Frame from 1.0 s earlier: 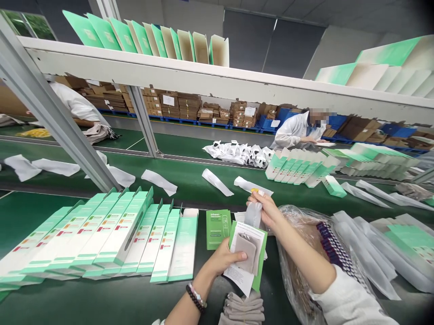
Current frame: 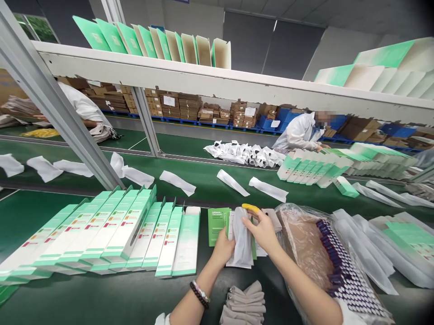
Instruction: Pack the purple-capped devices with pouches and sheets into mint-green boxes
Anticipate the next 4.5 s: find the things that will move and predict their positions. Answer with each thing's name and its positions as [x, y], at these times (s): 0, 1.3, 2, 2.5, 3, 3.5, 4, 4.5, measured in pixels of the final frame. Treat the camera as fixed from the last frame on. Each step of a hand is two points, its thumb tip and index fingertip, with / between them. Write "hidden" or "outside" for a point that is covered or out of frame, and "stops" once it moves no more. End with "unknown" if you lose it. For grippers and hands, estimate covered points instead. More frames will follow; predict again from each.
bundle of green leaflet, white sheet and grey pouch: [239, 240] [245, 246] [261, 234] [275, 224] [272, 224] [260, 231] [243, 267] hidden
device in white sleeve: [241, 237] [251, 252] [266, 248] [279, 244] [279, 237] [270, 229] [252, 262] [248, 265]
mint-green box: [142, 237] [142, 237] [152, 231] [246, 272] [250, 266] [252, 264] [259, 264] [255, 265]
left hand: [245, 234]/[241, 225] [200, 231]/[185, 207] [158, 229]/[150, 210] [231, 293]/[236, 265] [235, 282]/[240, 268] [249, 266]/[232, 237] [265, 277]/[254, 246] [262, 277]/[247, 249]
right hand: [245, 218]/[245, 207] [248, 232]/[246, 222] unknown

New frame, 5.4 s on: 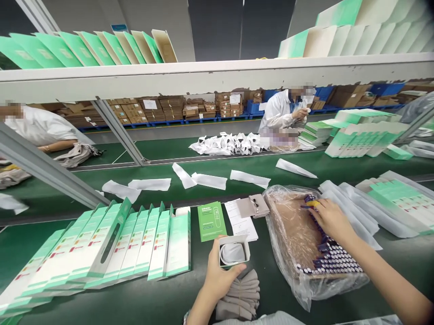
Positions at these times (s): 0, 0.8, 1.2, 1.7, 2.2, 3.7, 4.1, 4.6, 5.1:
mint-green box: [234, 253] [240, 255] [247, 260] [251, 265] [255, 261] [243, 254] [265, 283] [243, 171] [248, 162]
purple batteries: [313, 205] [241, 249] hidden hidden hidden hidden hidden hidden hidden
left hand: [244, 263]/[230, 239] [237, 249]/[238, 235] [251, 292]/[244, 262] [244, 264]/[242, 259] [243, 271]/[245, 260] [240, 271]/[244, 265] [235, 272]/[238, 266] [201, 261]/[202, 260] unknown
right hand: [311, 210]/[308, 210] [244, 247]/[240, 231] [255, 253]/[245, 248] [252, 260]/[245, 253] [253, 261]/[245, 252] [254, 264]/[244, 260] [249, 266]/[239, 257] [251, 172]/[249, 174] [250, 167]/[252, 168]

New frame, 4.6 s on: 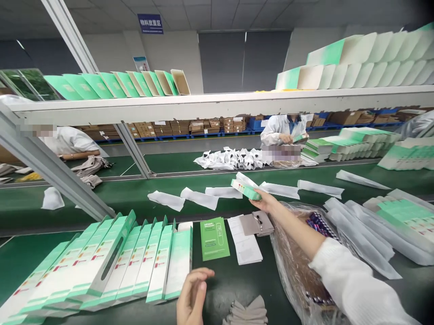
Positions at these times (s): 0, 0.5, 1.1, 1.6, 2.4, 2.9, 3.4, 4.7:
mint-green box: [246, 187] [253, 179] [316, 177] stops
green leaflet: [214, 238] [214, 238] [213, 238] [212, 241] [218, 248] [209, 256] [205, 265] [227, 285]
white instruction sheet: [244, 240] [244, 240] [239, 243] [240, 245] [238, 241] [237, 233] [241, 237] [245, 286]
right hand: [254, 187]/[253, 189] [254, 182]/[256, 183] [252, 263]/[246, 257] [252, 260]/[252, 262] [259, 259]/[247, 249] [257, 246]/[249, 247] [249, 251]/[246, 252] [244, 247]/[235, 238]

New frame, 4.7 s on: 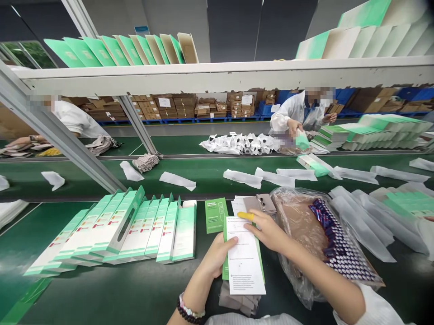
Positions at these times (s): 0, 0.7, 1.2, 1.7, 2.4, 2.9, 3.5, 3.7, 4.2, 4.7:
green leaflet: [228, 253] [268, 261] [262, 265] [262, 265] [262, 265] [262, 265] [262, 265] [262, 265] [262, 265] [263, 272]
white instruction sheet: [244, 255] [266, 264] [277, 269] [277, 269] [277, 269] [277, 269] [277, 269] [277, 269] [273, 263] [275, 272]
stack of green leaflets: hidden hidden [251, 182] [222, 204] [216, 205] [218, 207] [215, 207] stops
bunch of folded grey pouches: [239, 301] [239, 301] [239, 301] [239, 301] [239, 301] [239, 301] [239, 301] [239, 301] [243, 287] [221, 282]
left hand: [242, 237]/[243, 231] [267, 244]/[259, 224] [229, 190]/[231, 189] unknown
right hand: [245, 223]/[237, 215] [278, 233]/[272, 223] [317, 219]/[316, 207] [238, 216]/[224, 211] [227, 216]/[221, 202] [227, 197]/[223, 196] [219, 199]/[216, 197] [218, 198]/[215, 197] [274, 286]/[267, 261] [271, 300]/[268, 270]

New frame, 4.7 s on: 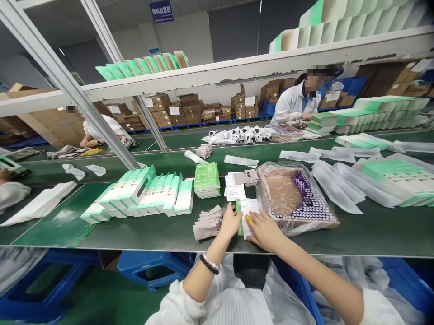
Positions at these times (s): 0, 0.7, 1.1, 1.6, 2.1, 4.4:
green leaflet: [241, 218] [245, 219] [214, 204] [207, 199] [212, 204] [232, 192]
white instruction sheet: [250, 218] [245, 223] [215, 204] [207, 200] [212, 206] [234, 186]
grey pouch: [246, 178] [246, 178] [247, 175] [255, 177] [254, 177] [235, 204]
device in white sleeve: [241, 162] [241, 162] [241, 162] [241, 162] [241, 162] [248, 156]
left hand: [244, 214]/[241, 202] [239, 205]/[238, 203] [210, 191]/[207, 197] [204, 188]/[206, 196] [208, 192]/[209, 197] [235, 195]/[233, 184]
right hand: [246, 236]/[246, 218] [244, 202]/[237, 196] [231, 177]/[233, 173] [247, 169]/[248, 170] [248, 173]/[246, 170] [239, 134]/[240, 137]

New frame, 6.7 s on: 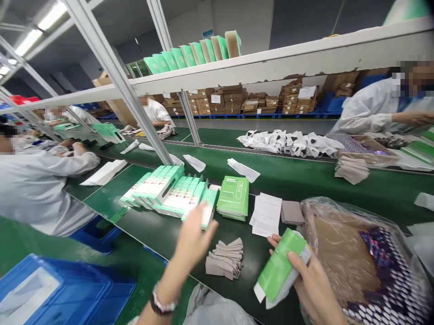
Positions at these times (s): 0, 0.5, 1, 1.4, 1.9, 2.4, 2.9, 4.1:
green leaflet: [281, 265] [268, 268] [298, 251] [290, 223] [303, 270] [279, 277] hidden hidden
white instruction sheet: [260, 292] [265, 283] [269, 275] [260, 242] hidden hidden hidden hidden
device in white sleeve: [293, 274] [285, 270] [306, 270] [293, 241] [322, 266] [293, 279] [293, 285] [294, 279]
mint-green box: [141, 188] [147, 184] [176, 190] [238, 253] [292, 282] [310, 283] [307, 284] [317, 279]
left hand: [212, 221]/[206, 202] [153, 181]/[150, 180] [172, 210]/[168, 189] [224, 263]/[230, 234] [304, 312]/[289, 264] [312, 309]/[298, 269] [311, 312]/[297, 273] [280, 275]/[294, 259]
right hand: [289, 248]/[284, 236] [276, 253]/[269, 243] [307, 233]/[299, 225] [300, 210]/[296, 202] [307, 281]/[313, 236] [303, 299]/[296, 267] [359, 289]/[340, 261] [313, 290]/[313, 256]

